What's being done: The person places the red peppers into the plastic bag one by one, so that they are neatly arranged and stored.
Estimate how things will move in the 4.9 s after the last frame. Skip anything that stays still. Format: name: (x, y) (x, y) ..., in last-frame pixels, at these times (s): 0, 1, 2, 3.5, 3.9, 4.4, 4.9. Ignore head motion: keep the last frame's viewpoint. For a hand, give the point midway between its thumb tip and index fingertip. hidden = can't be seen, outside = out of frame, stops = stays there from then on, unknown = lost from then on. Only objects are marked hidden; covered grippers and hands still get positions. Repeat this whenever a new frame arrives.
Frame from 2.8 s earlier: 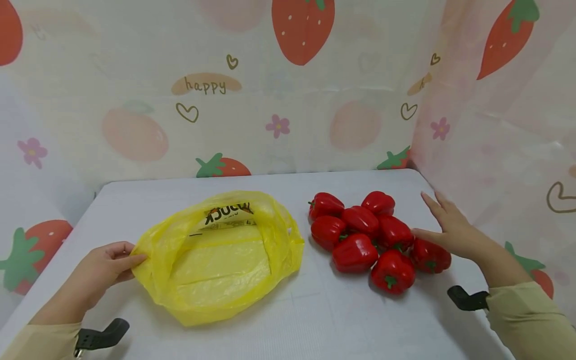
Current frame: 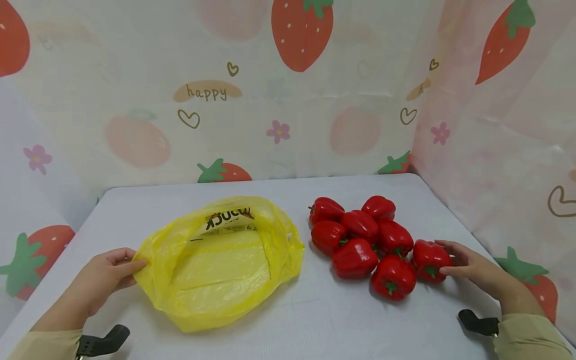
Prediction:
red bell pepper: (431, 261) (430, 263) (431, 259) (414, 224) (378, 215) (328, 211) (285, 214)
right hand: (421, 250) (419, 251) (420, 248) (408, 217) (373, 209) (326, 204) (285, 208)

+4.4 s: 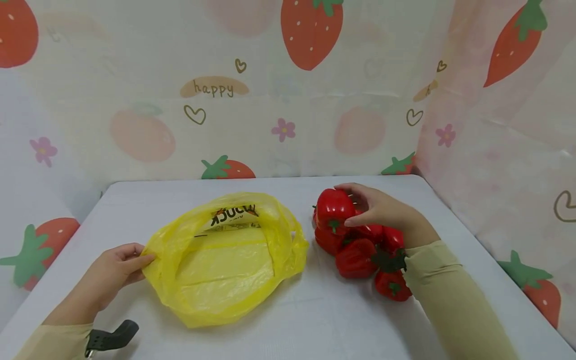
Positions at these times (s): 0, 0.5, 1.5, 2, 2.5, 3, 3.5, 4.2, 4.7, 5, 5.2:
red bell pepper: (335, 211) (292, 213) (229, 234) (222, 240) (218, 245) (211, 245) (206, 246) stops
right hand: (331, 204) (291, 207) (234, 224) (227, 229) (225, 234) (222, 237) (223, 240) (223, 234) (228, 229) (236, 220) (242, 214)

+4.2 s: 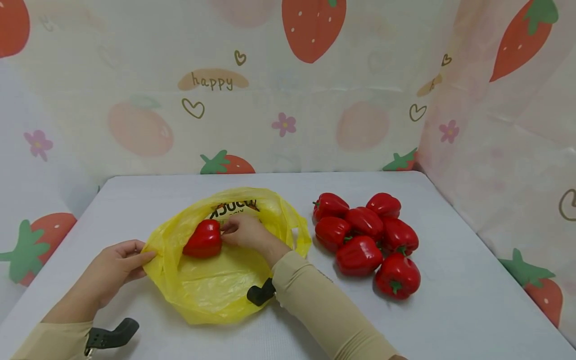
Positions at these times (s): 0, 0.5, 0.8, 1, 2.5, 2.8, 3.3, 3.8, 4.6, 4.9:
right hand: (223, 231) (227, 226) (235, 217) (242, 211) (358, 197) (373, 212) (385, 231) (388, 242) (391, 260) (389, 261)

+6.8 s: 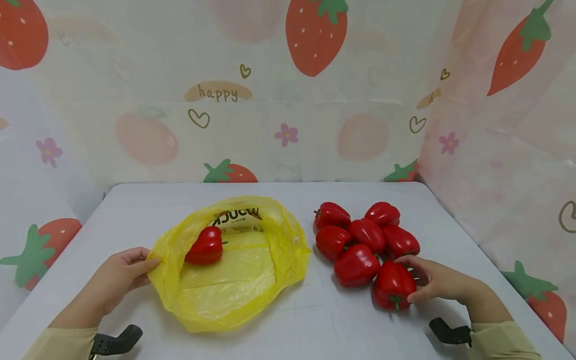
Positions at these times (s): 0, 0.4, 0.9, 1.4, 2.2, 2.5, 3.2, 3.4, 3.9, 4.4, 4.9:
red bell pepper: (394, 286) (400, 281) (402, 273) (397, 257) (339, 234) (320, 229) (269, 227) (256, 231) (238, 240) (235, 248) (236, 258)
right hand: (389, 273) (395, 269) (398, 262) (392, 249) (337, 225) (318, 221) (271, 220) (260, 224) (242, 230) (239, 238) (239, 245)

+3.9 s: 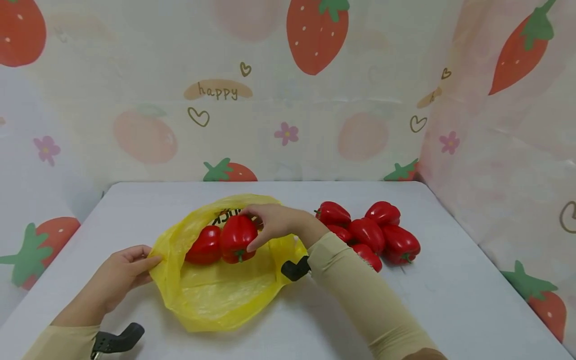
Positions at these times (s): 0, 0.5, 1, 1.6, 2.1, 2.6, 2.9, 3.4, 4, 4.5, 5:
red bell pepper: (239, 239) (235, 247) (236, 257) stops
right hand: (242, 230) (239, 237) (239, 245) (240, 242) (245, 229) (272, 220) (303, 213) (345, 211) (372, 220) (380, 225) (384, 229)

